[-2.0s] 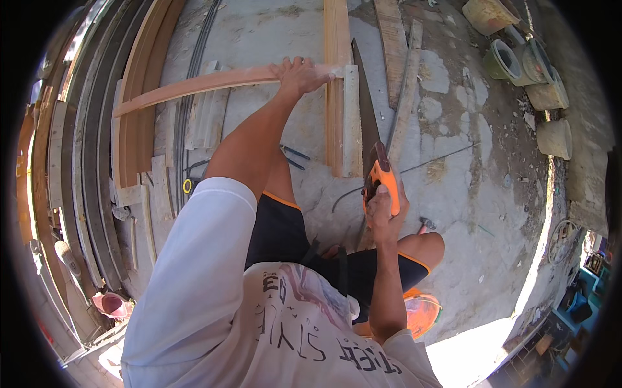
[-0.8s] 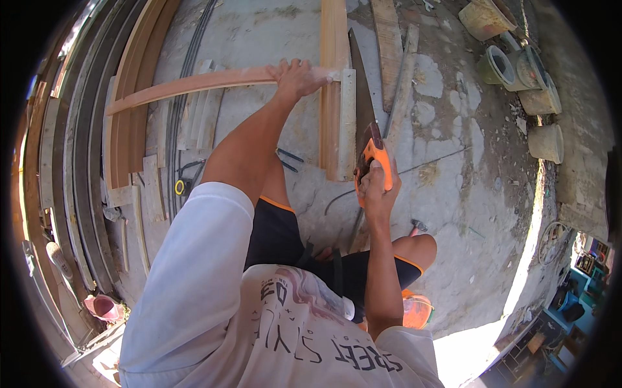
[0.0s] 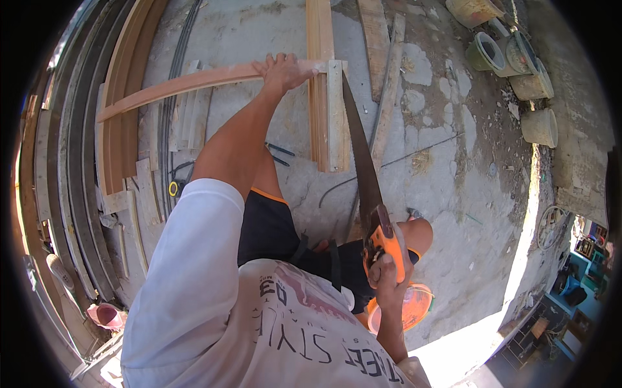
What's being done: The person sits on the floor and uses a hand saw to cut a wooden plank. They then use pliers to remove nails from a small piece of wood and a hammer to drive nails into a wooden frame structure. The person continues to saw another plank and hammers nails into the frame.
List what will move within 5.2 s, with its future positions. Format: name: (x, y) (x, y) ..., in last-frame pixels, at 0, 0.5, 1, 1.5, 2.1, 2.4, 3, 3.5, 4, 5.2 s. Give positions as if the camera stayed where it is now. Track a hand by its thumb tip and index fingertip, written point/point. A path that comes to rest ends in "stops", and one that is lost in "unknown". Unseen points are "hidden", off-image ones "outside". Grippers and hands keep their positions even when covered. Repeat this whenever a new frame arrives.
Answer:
hand saw with orange handle: (369, 189) (368, 180) (364, 179) (360, 176) (361, 210) (357, 123) (355, 141) (353, 131) (355, 123) (360, 211)
right hand: (388, 257)/(386, 232) (389, 245)/(384, 221) (381, 240)/(379, 216) (374, 235)/(374, 213) (374, 275)/(376, 249) (367, 174)/(362, 159) (368, 190)/(365, 174) (365, 179)/(360, 168) (363, 174)/(361, 160) (374, 276)/(377, 250)

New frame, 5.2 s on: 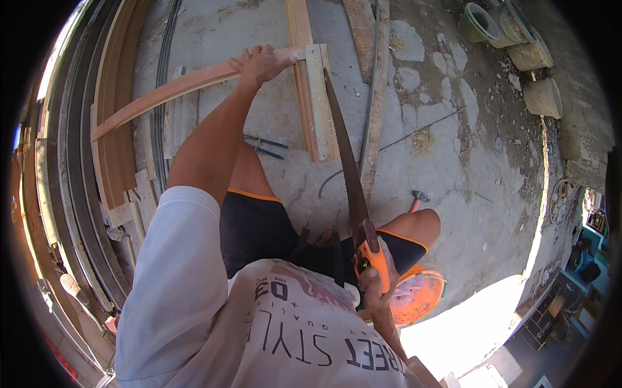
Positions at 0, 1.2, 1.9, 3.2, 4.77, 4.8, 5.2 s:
hand saw with orange handle: (356, 201) (347, 142) (343, 141) (347, 159) (355, 170) (358, 186) (345, 148)
right hand: (374, 270)/(377, 241) (361, 195)/(361, 175) (358, 197)/(357, 178) (363, 219)/(364, 196) (377, 229)/(375, 207) (380, 248)/(379, 222) (364, 205)/(363, 186)

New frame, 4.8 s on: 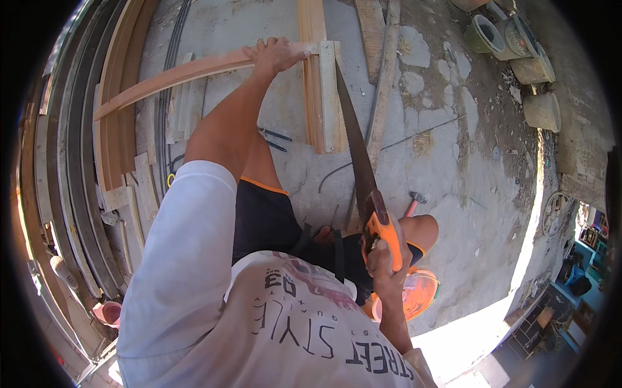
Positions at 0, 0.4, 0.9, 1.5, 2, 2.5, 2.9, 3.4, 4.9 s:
hand saw with orange handle: (363, 177) (352, 140) (352, 140) (359, 192) (357, 189) (358, 193) (352, 152) (351, 145) (349, 124)
right hand: (383, 237)/(382, 214) (369, 195)/(367, 178) (368, 196)/(367, 179) (374, 254)/(376, 230) (367, 255)/(373, 230) (370, 256)/(374, 233) (362, 209)/(363, 190) (363, 198)/(363, 182) (359, 178)/(361, 163)

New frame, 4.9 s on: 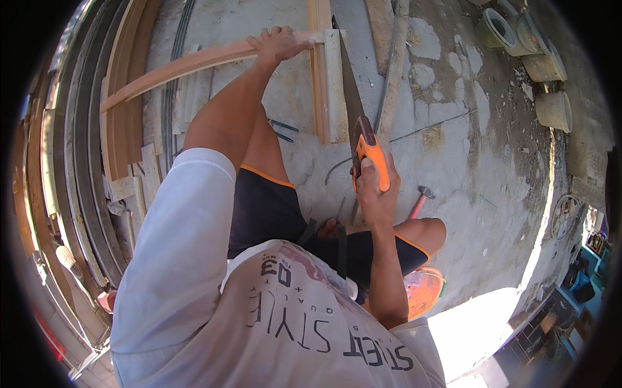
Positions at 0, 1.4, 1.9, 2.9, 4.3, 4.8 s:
hand saw with orange handle: (356, 113) (357, 129) (356, 112) (356, 124) (371, 197) (371, 204)
right hand: (365, 169)/(367, 154) (365, 192)/(369, 174) (364, 175)/(366, 158) (364, 177)/(368, 158) (376, 267)/(393, 240) (375, 267)/(389, 239)

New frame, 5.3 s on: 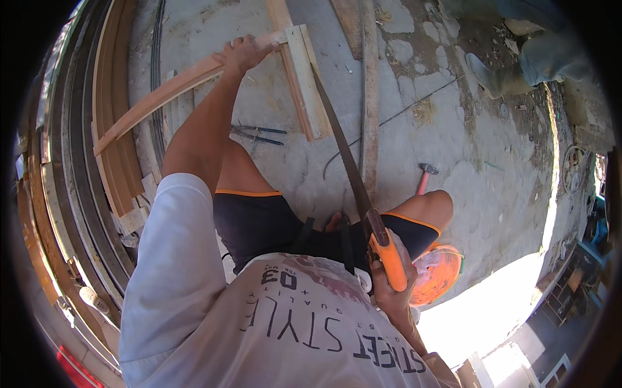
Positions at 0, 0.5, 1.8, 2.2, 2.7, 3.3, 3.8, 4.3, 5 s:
hand saw with orange handle: (361, 193) (363, 193) (329, 110) (333, 112) (337, 121) (333, 111) (332, 108) (333, 112) (358, 195)
right hand: (379, 256)/(387, 226) (384, 262)/(389, 231) (347, 168)/(350, 140) (354, 174)/(356, 154) (357, 173)/(358, 158) (353, 171)/(354, 151) (351, 175)/(354, 151) (352, 173)/(353, 153) (376, 258)/(381, 232)

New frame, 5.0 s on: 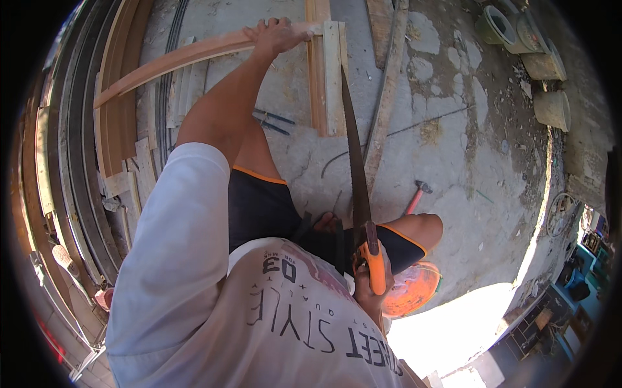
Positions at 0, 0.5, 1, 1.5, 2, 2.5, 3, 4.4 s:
hand saw with orange handle: (361, 200) (360, 201) (360, 197) (356, 126) (362, 133) (359, 128) (360, 136) (364, 214)
right hand: (366, 264)/(376, 240) (364, 265)/(374, 242) (363, 263)/(374, 240) (360, 181)/(368, 159) (371, 199)/(377, 173) (366, 193)/(371, 170) (368, 198)/(375, 172) (368, 272)/(379, 249)

